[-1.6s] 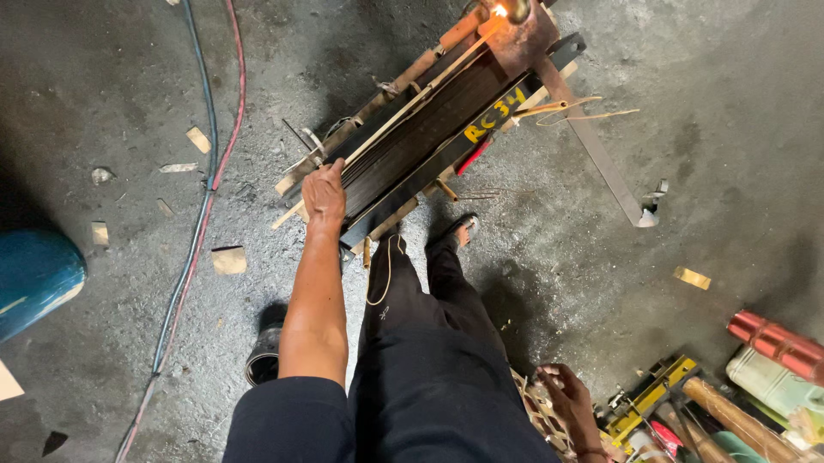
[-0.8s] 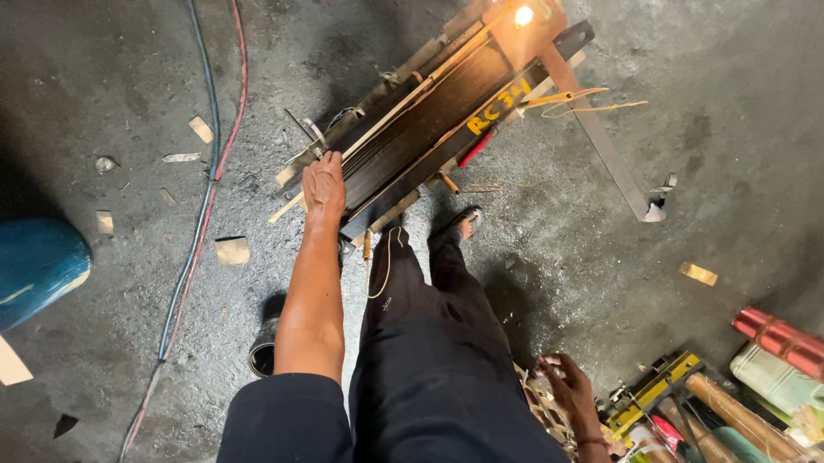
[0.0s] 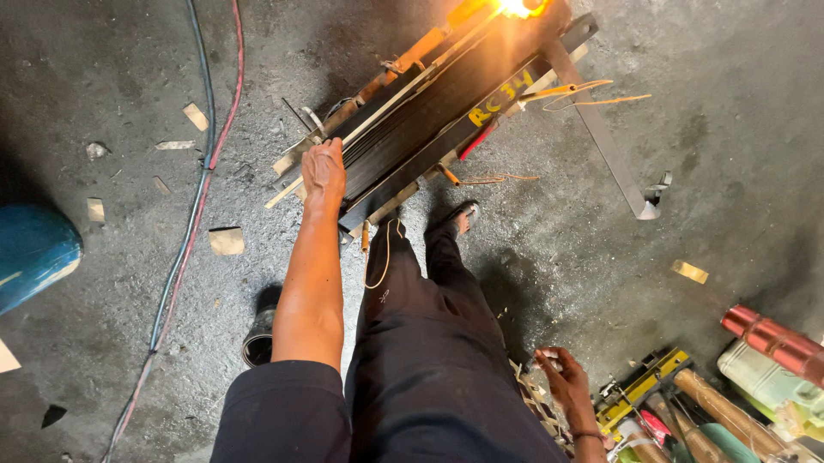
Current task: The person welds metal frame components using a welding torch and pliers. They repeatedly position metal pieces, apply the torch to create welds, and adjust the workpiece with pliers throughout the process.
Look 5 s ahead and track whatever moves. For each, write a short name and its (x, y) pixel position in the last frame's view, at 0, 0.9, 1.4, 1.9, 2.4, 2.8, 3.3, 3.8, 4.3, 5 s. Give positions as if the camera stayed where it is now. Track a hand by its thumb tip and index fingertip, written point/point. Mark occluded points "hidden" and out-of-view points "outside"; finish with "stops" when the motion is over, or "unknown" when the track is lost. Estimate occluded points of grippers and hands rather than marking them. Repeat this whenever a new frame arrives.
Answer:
left hand: (339, 149)/(339, 150) (338, 142)/(338, 137) (336, 133)/(337, 137) (337, 130)/(337, 136) (338, 131)/(339, 143) (336, 129)/(338, 137) (336, 130)/(336, 139) (336, 127)/(334, 130) stops

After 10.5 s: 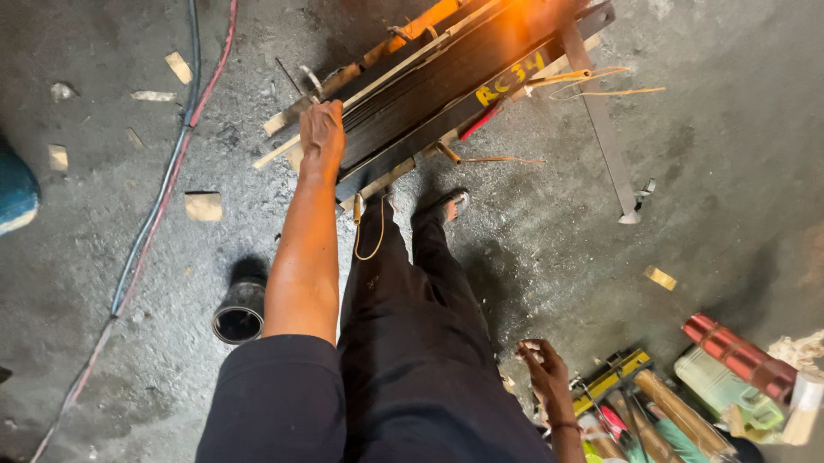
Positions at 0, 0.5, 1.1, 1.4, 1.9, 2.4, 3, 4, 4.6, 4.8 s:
left hand: (338, 111)/(335, 122) (324, 125)/(328, 123) (329, 124)/(331, 117) (327, 123)/(331, 120) (325, 132)/(328, 119) (323, 121)/(319, 111) (326, 112)/(326, 121) (330, 118)/(330, 119) stops
right hand: (522, 347)/(520, 344) (515, 344)/(518, 338) (513, 348)/(514, 345) (511, 346)/(513, 344) (513, 344)/(511, 343) (508, 342)/(508, 339) (505, 341)/(506, 339) stops

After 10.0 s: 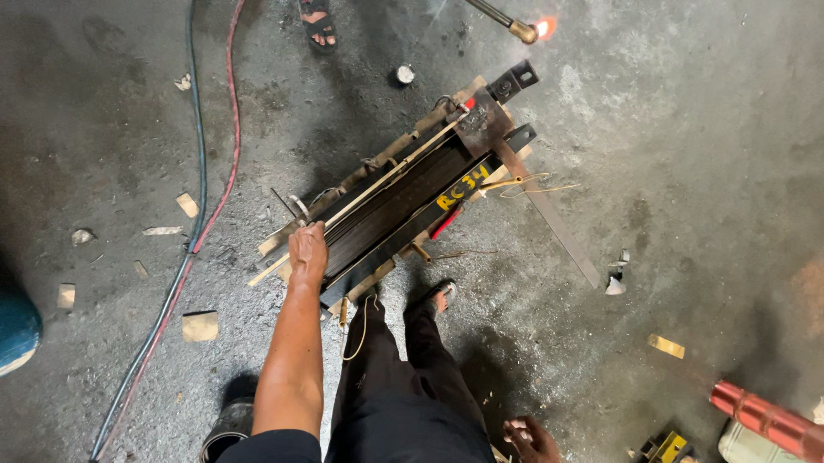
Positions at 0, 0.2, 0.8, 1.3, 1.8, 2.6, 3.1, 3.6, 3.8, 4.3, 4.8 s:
right hand: (507, 420)/(509, 421) (504, 419)/(508, 418) (508, 419)/(511, 418) (508, 416)/(511, 416) (501, 415)/(506, 416) (502, 414)/(506, 415) (503, 414)/(506, 412) stops

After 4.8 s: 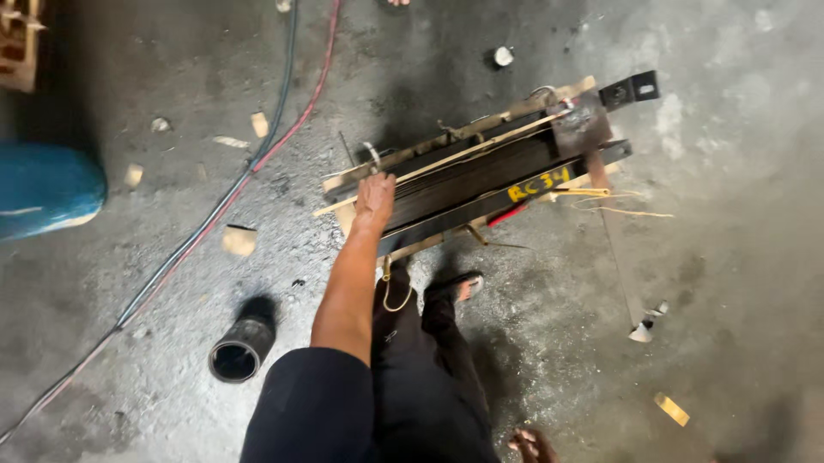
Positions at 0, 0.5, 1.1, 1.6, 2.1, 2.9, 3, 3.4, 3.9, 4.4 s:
left hand: (393, 182)/(391, 183) (385, 185)/(389, 176) (352, 209)/(354, 191) (287, 293)/(279, 279) outside/(538, 458) outside outside outside outside/(613, 459) outside/(613, 444)
right hand: (511, 420)/(512, 417) (517, 426)/(517, 424) (522, 414)/(525, 408) (529, 391)/(530, 386) (572, 365)/(570, 364) (580, 335)/(577, 334) (588, 334)/(585, 334) (586, 335)/(584, 333) (592, 334)/(588, 333) (598, 340)/(594, 337)

